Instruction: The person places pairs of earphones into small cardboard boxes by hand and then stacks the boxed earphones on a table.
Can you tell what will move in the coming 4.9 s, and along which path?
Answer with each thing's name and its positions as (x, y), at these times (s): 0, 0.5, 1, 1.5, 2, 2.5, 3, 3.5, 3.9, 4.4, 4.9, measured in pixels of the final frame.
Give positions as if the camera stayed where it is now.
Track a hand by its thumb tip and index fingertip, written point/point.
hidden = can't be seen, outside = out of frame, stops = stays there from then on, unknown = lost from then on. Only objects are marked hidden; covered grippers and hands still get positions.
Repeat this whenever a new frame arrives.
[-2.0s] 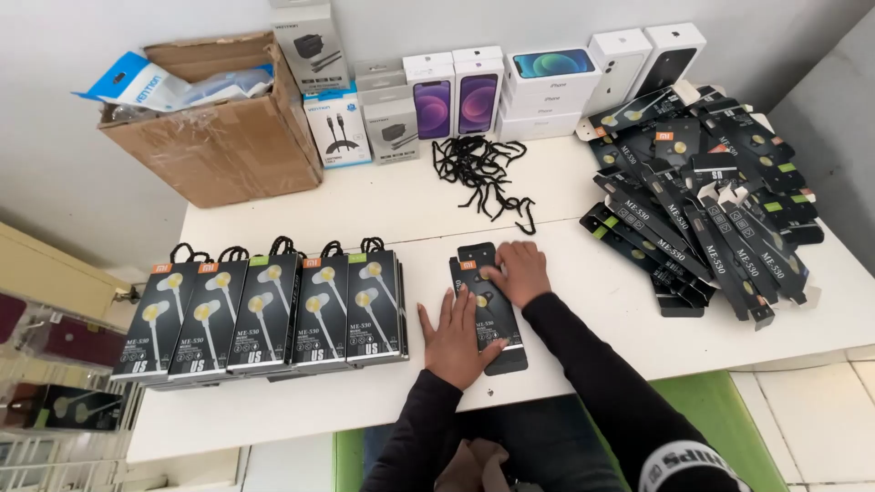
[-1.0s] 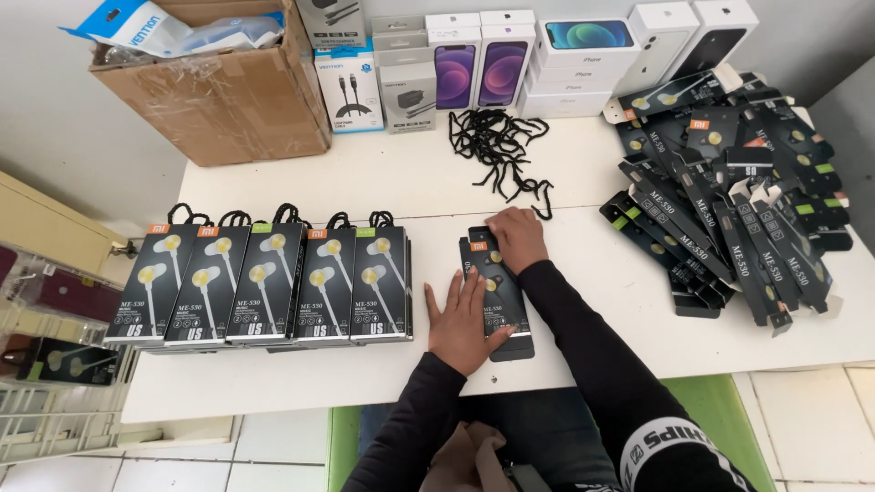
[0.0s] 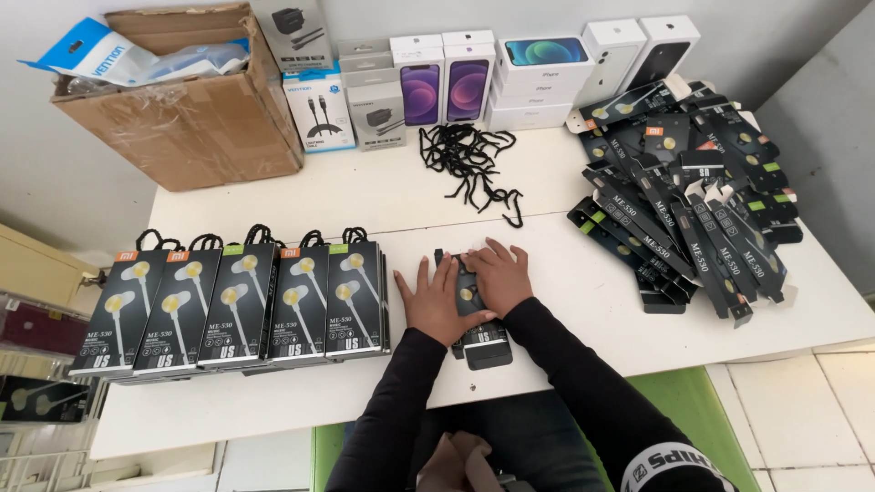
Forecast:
black earphone box with orange logo: (477, 309) (475, 310) (476, 309) (476, 310) (484, 312) (490, 318) (490, 319) (491, 315) (483, 292) (473, 239) (456, 251)
left hand: (493, 313)/(455, 260) (467, 275)/(448, 262) (441, 267)/(442, 257) (453, 257)/(444, 253) (454, 257)/(449, 260) (462, 258)/(458, 263) (453, 254)/(450, 251) (457, 263)/(448, 257) (438, 251)/(449, 246) (441, 249)/(405, 227) (419, 249)/(385, 227)
right hand: (478, 269)/(467, 261) (483, 266)/(479, 257) (481, 267)/(478, 257) (481, 266)/(476, 258) (475, 251)/(483, 252) (480, 258)/(485, 247) (484, 258)/(490, 246) (489, 253)/(504, 249) (510, 241)/(504, 233) (525, 239)/(536, 235) (537, 235)/(520, 243)

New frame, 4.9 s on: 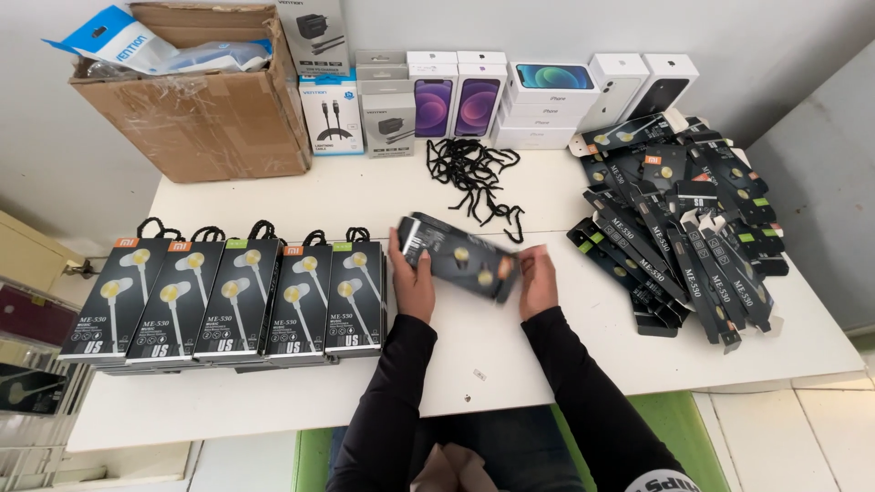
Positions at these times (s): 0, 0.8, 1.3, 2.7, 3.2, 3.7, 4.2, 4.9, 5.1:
black earphone box with orange logo: (458, 258) (475, 316) (476, 327) (471, 325) (472, 324) (472, 297) (471, 286) stops
left hand: (423, 253)/(390, 229) (459, 276)/(442, 236) (469, 283)/(462, 274) (461, 263)/(458, 275) (458, 261)/(451, 281) (449, 257)/(447, 285) (445, 254)/(454, 248) stops
right hand: (538, 248)/(520, 255) (483, 278)/(486, 250) (478, 273)/(488, 277) (482, 274)/(502, 273) (482, 270)/(485, 272) (498, 255)/(499, 244) (482, 267)/(486, 254) (493, 261)/(487, 256) (490, 263)/(488, 254)

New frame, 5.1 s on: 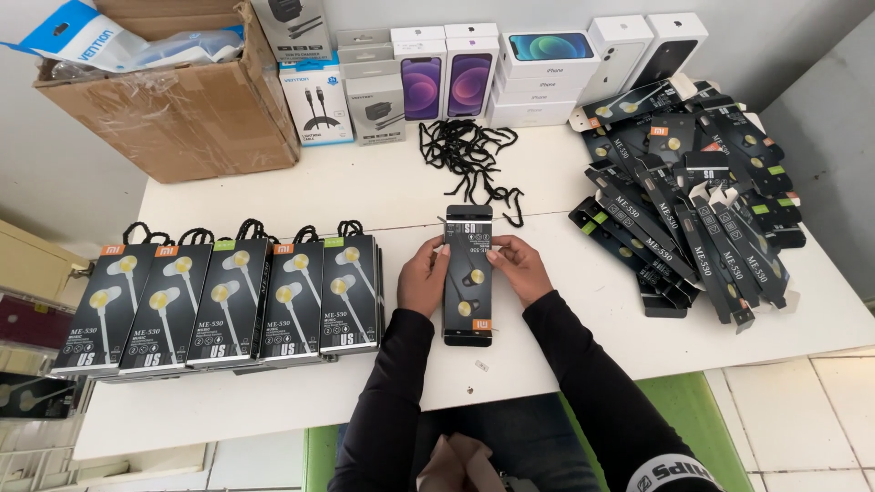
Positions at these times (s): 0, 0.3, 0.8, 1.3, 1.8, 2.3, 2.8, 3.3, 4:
black earphone box with orange logo: (469, 276) (481, 257) (506, 225) (462, 267) (458, 263) (470, 275) (470, 290) (474, 291) (469, 264)
left hand: (443, 248)/(446, 239) (448, 249)/(455, 238) (431, 242)/(443, 228) (444, 252)/(420, 217) (440, 248)/(414, 216) (453, 257)/(445, 230) (449, 258)/(436, 226) (456, 255)/(453, 258) (448, 252)/(439, 237)
right hand: (488, 251)/(485, 241) (502, 241)/(500, 244) (509, 231)/(515, 230) (486, 256)/(477, 241) (476, 266)/(476, 242) (482, 245)/(483, 246) (478, 268)/(492, 227) (483, 264)/(492, 235) (476, 272)/(493, 229)

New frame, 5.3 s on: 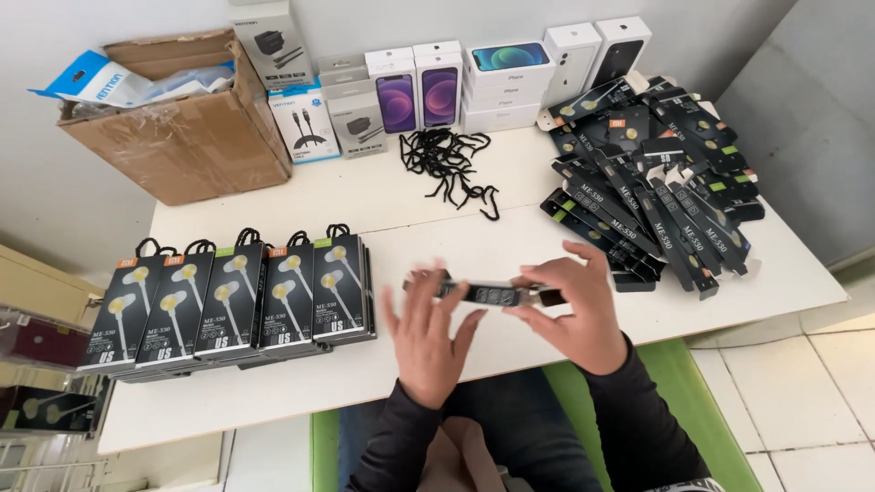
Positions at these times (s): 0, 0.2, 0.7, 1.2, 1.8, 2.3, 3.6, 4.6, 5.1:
black earphone box with orange logo: (484, 294) (472, 299) (451, 313) (456, 320) (457, 320) (457, 288) (456, 295) (456, 295) (450, 288)
small bunch of black cords: (468, 193) (468, 193) (468, 193) (468, 193) (468, 193) (468, 193) (464, 174) (509, 244) (519, 271)
left hand: (484, 309)/(466, 281) (461, 320)/(445, 290) (440, 332)/(424, 307) (437, 325)/(431, 319) (435, 324)/(443, 310) (452, 333)/(461, 330) (456, 199)/(453, 175) (505, 263)/(508, 243) (462, 326)/(451, 266)
right hand: (505, 307)/(523, 273) (482, 310)/(510, 259) (463, 313)/(463, 295) (475, 304)/(491, 281) (478, 308)/(469, 303) (475, 325)/(466, 317) (461, 194)/(457, 161) (514, 258)/(518, 261) (534, 270)/(530, 259)

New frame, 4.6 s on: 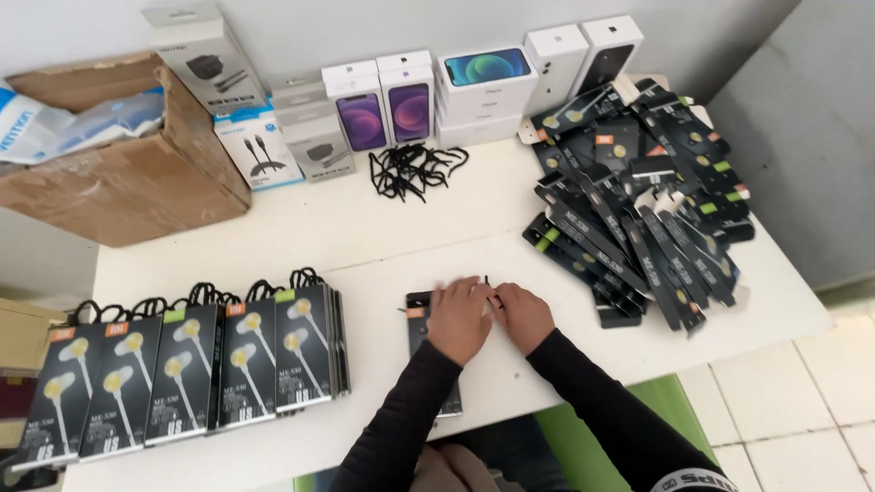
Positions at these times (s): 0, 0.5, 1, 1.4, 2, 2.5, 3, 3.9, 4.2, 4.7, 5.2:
black earphone box with orange logo: (427, 347) (428, 346) (427, 359) (433, 352) (439, 345) (442, 366) (438, 370) (439, 371) (439, 371) stops
small bunch of black cords: (489, 295) (500, 339) (478, 330) stops
black cord handle: hidden hidden (536, 300) (479, 301) (459, 324) (474, 370) (465, 367) (464, 370) (462, 369) (449, 398) (449, 368)
left hand: (487, 315)/(488, 293) (440, 399)/(426, 337) (440, 402)/(392, 346) (445, 394)/(399, 342) (428, 388)/(415, 340) (429, 378)/(404, 323) (445, 393)/(426, 351) (449, 390)/(436, 355) (451, 391)/(437, 358) (427, 368)/(425, 365) (456, 405)/(410, 351)
right hand: (497, 301)/(501, 303) (517, 318)/(514, 303) (539, 296)/(543, 276) (480, 309)/(481, 285) (450, 331)/(445, 319) (461, 336)/(454, 332) (457, 349)/(448, 349) (458, 355)/(454, 365) (453, 358)/(449, 367) (440, 371)/(426, 376) (450, 375)/(444, 363)

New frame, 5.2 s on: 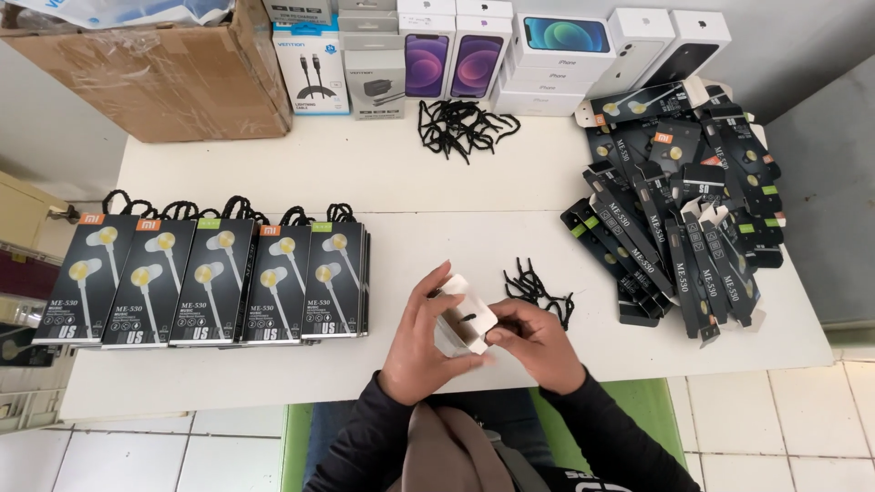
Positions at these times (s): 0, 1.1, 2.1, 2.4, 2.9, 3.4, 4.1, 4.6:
black cord handle: (487, 324) (504, 301) (499, 302) (494, 314) (481, 317) (490, 317) (476, 288) (487, 283)
left hand: (489, 359)/(460, 299) (490, 345)/(473, 306) (493, 351)/(467, 307) (459, 330)/(461, 310) (446, 318)/(444, 323) (502, 356)/(463, 303) (499, 344)/(470, 310) (485, 333)/(471, 314)
right hand: (488, 330)/(482, 319) (494, 298)/(500, 288) (514, 289)/(490, 289) (494, 315)/(490, 308) (481, 319)/(484, 318) (493, 303)/(495, 306) (513, 318)/(500, 287) (499, 315)/(514, 306)

